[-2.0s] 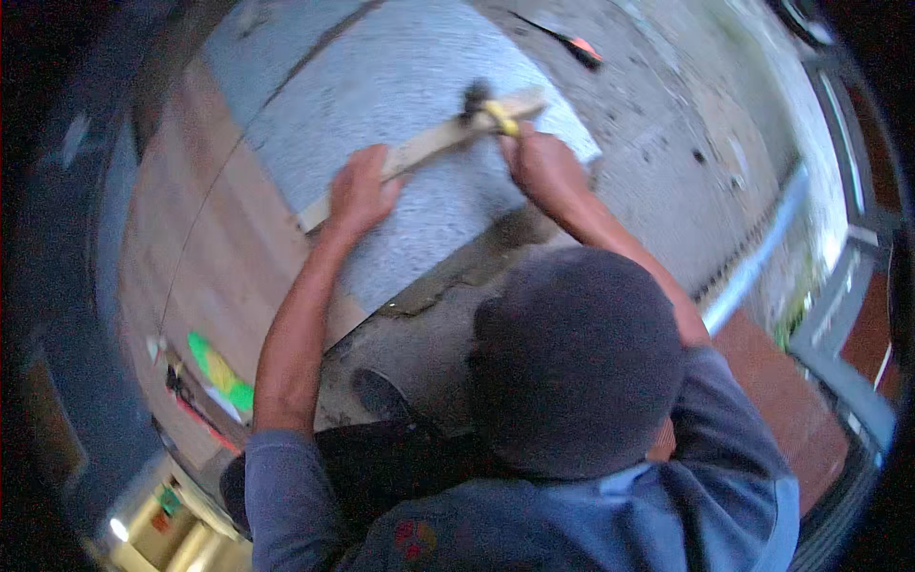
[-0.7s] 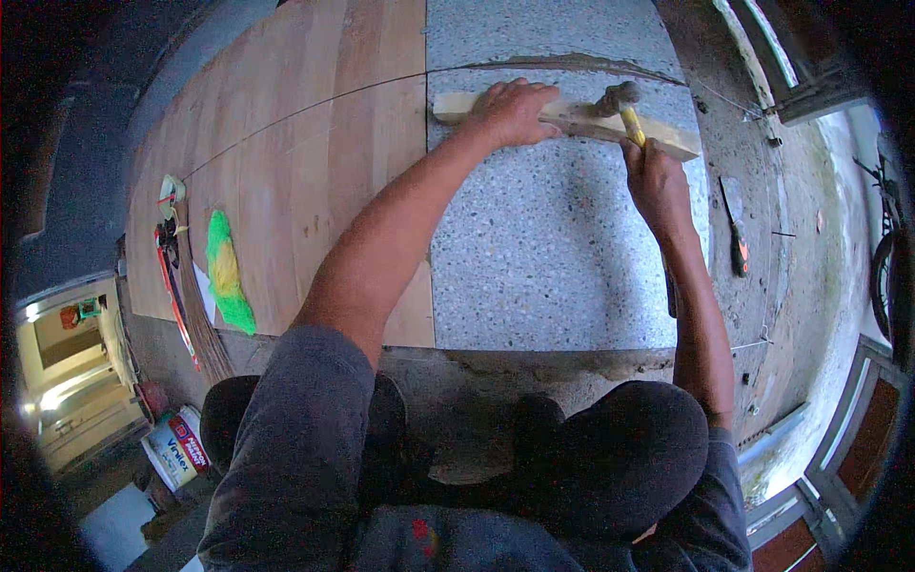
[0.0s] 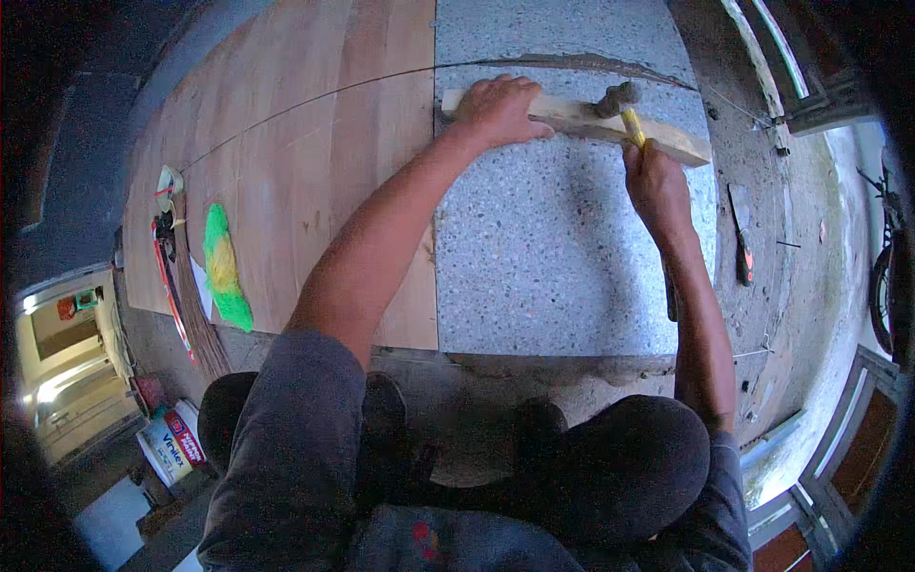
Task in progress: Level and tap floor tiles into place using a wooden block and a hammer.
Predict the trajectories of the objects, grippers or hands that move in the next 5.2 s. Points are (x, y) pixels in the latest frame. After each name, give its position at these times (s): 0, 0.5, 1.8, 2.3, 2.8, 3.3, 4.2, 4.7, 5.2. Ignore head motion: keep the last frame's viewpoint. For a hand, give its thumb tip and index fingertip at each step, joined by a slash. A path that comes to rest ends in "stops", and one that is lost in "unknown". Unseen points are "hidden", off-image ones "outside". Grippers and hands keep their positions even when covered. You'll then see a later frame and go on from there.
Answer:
hammer with yellow and black handle: (638, 139) (614, 133) (645, 269) (614, 275) (649, 256) (680, 298) (593, 236) (606, 218) (644, 229)
long wooden block: (578, 119) (577, 119) (686, 177) (686, 177) (686, 177) (596, 168) (580, 218) (569, 227) (568, 234)
left hand: (549, 136)/(533, 92) (547, 134)/(532, 96) (436, 315)/(436, 268) (444, 324)/(441, 275) (466, 248)/(481, 190) (551, 176)/(550, 140) (525, 233)/(528, 209) (528, 238)/(529, 205) (527, 232)/(521, 201)
right hand: (628, 139)/(638, 154) (603, 135)/(618, 150) (626, 276)/(640, 285) (595, 288)/(611, 293) (631, 268)/(645, 280) (665, 306)/(667, 315) (579, 258)/(597, 259) (587, 242)/(606, 245) (618, 229)/(639, 236)

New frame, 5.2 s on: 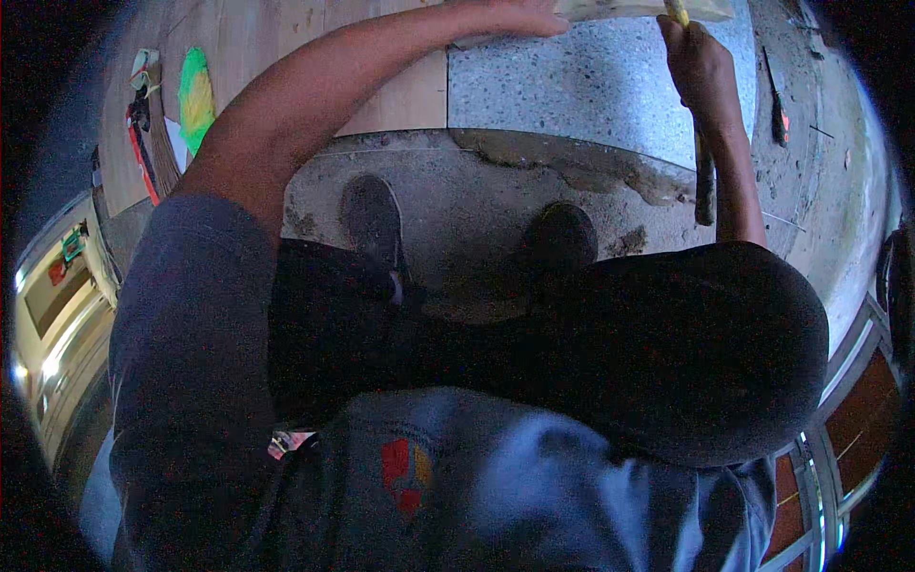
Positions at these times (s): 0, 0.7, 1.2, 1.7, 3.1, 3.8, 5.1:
hammer with yellow and black handle: (685, 36) (711, 37) outside (703, 47) (677, 96) (659, 115) (659, 115)
long wooden block: (608, 7) outside outside outside (299, 61) (287, 41) (287, 41)
left hand: (556, 15)/outside outside outside outside (301, 47)/(259, 43) (451, 134)/(452, 114) (441, 141)/(451, 116)
right hand: (661, 19)/(680, 41) (693, 34)/(704, 60) outside/(698, 5) (688, 46)/(698, 71) (670, 82)/(663, 96) (725, 110)/(728, 122) (755, 159)/(759, 157)

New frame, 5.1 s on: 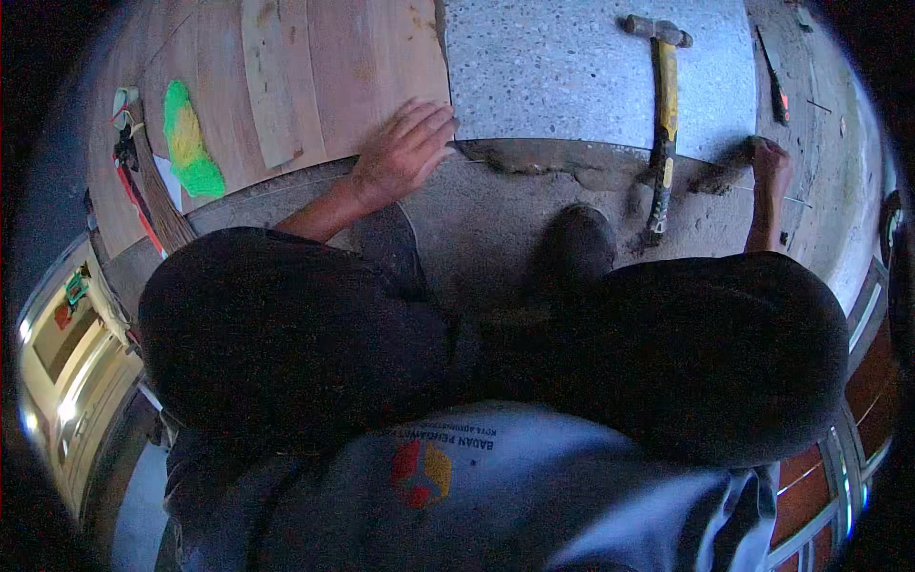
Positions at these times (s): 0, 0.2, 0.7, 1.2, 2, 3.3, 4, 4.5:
long wooden block: (272, 69) (272, 69) (272, 69) (272, 69) (272, 69) (272, 69) (272, 69) (258, 43)
left hand: (446, 153)/(454, 126) (435, 159)/(449, 128) (430, 169)/(443, 144) outside outside unknown
right hand: (757, 138)/(760, 136) (756, 137)/(758, 134) (751, 141)/(751, 143) (751, 143)/(751, 148) (753, 121)/(752, 126) outside outside (664, 86)/(684, 99)

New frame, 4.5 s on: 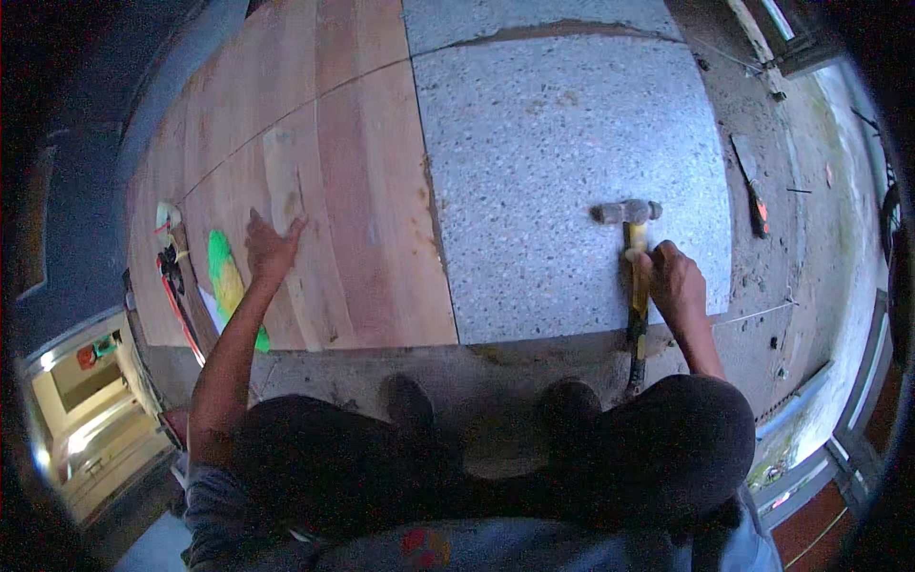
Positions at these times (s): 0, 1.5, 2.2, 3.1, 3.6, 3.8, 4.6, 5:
hammer with yellow and black handle: (639, 275) (606, 179) (528, 122) (479, 94) (476, 94) (474, 93) (475, 103) (467, 107)
long wooden block: (289, 229) (573, 133) (549, 149) stops
left hand: (303, 216)/(259, 203) (607, 133)/(595, 120) (557, 166)/(573, 133) (558, 158)/(559, 125) stops
right hand: (640, 253)/(661, 257) (624, 182)/(626, 154) (563, 129)/(557, 97) (517, 108)/(509, 85) (518, 110)/(508, 81) (517, 110)/(506, 81) (519, 114)/(512, 86) (519, 117)/(511, 88)

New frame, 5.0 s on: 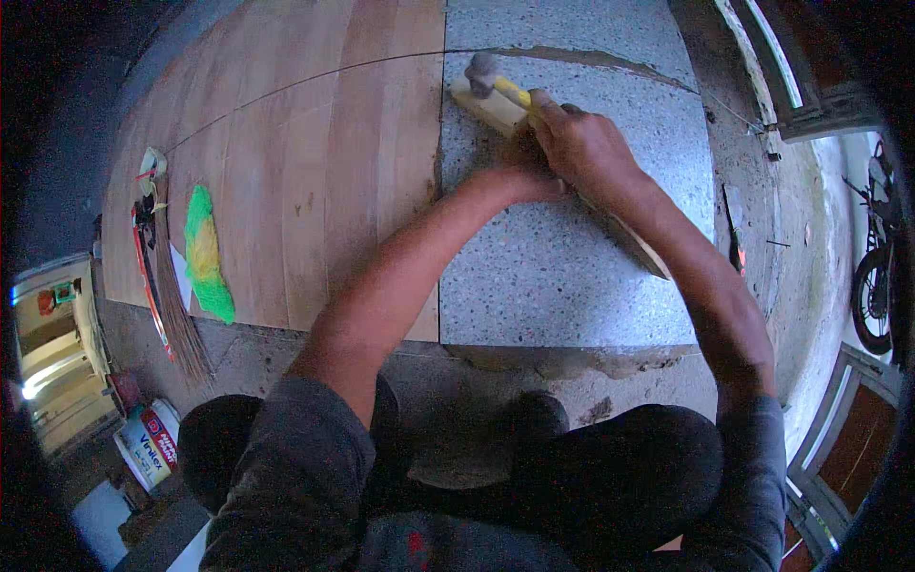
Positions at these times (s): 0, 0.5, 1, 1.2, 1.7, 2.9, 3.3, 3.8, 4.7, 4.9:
hammer with yellow and black handle: (530, 103) (601, 167) (672, 359) (620, 422) (529, 419) (570, 395) stops
long wooden block: (565, 172) (568, 170) (576, 169) (582, 179) (628, 224) (578, 149) (557, 191) (483, 200) (468, 190) (474, 188)
left hand: (566, 181)/(569, 145) (553, 181)/(575, 153) (556, 176)/(582, 145) (563, 170)/(582, 129) (422, 323)/(430, 291) (437, 342)/(439, 322) (438, 347)/(440, 325) (444, 219)/(455, 169) (460, 213)/(471, 139) (467, 214)/(480, 139)
right hand: (542, 130)/(540, 102) (591, 174)/(595, 139) (646, 227)/(652, 198) (646, 264)/(648, 243) (584, 293)/(583, 283) (639, 212)/(650, 202) (570, 247)/(591, 234) (469, 249)/(500, 232) (453, 239)/(481, 232) (456, 236)/(487, 233)

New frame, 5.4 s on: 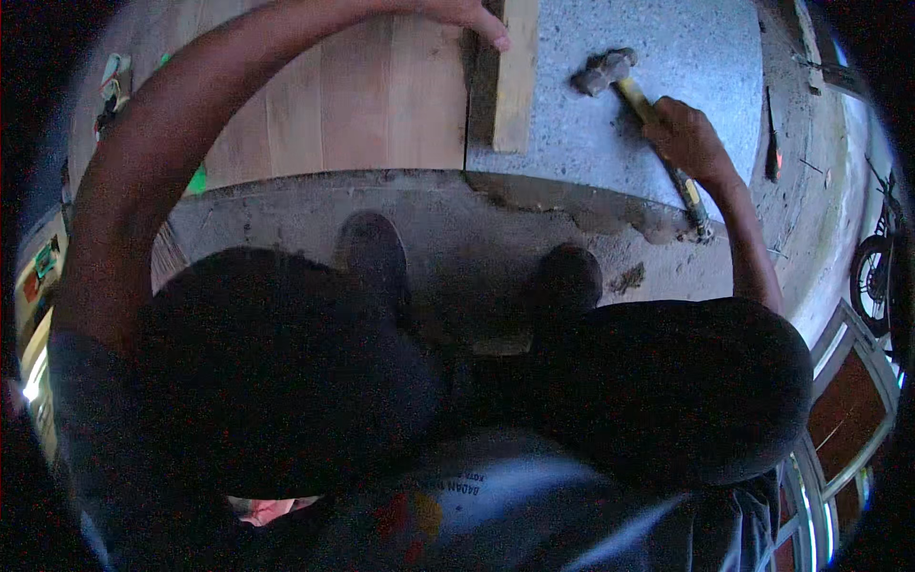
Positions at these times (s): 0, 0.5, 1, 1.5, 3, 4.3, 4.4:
hammer with yellow and black handle: (652, 123) (611, 95) (581, 98) (577, 99) (635, 13) (598, 56) (587, 64)
long wooden block: (518, 43) (516, 38) (514, 89) (514, 92) (519, 5) (516, 71) (515, 75)
left hand: (491, 42)/outside (494, 39)/outside (502, 13)/outside (502, 13)/outside (494, 44)/outside (508, 80)/outside (509, 80)/outside
right hand: (647, 124)/(663, 119) (624, 117)/(614, 77) (603, 111)/(587, 73) (602, 109)/(583, 73) (611, 77)/(605, 30) stops

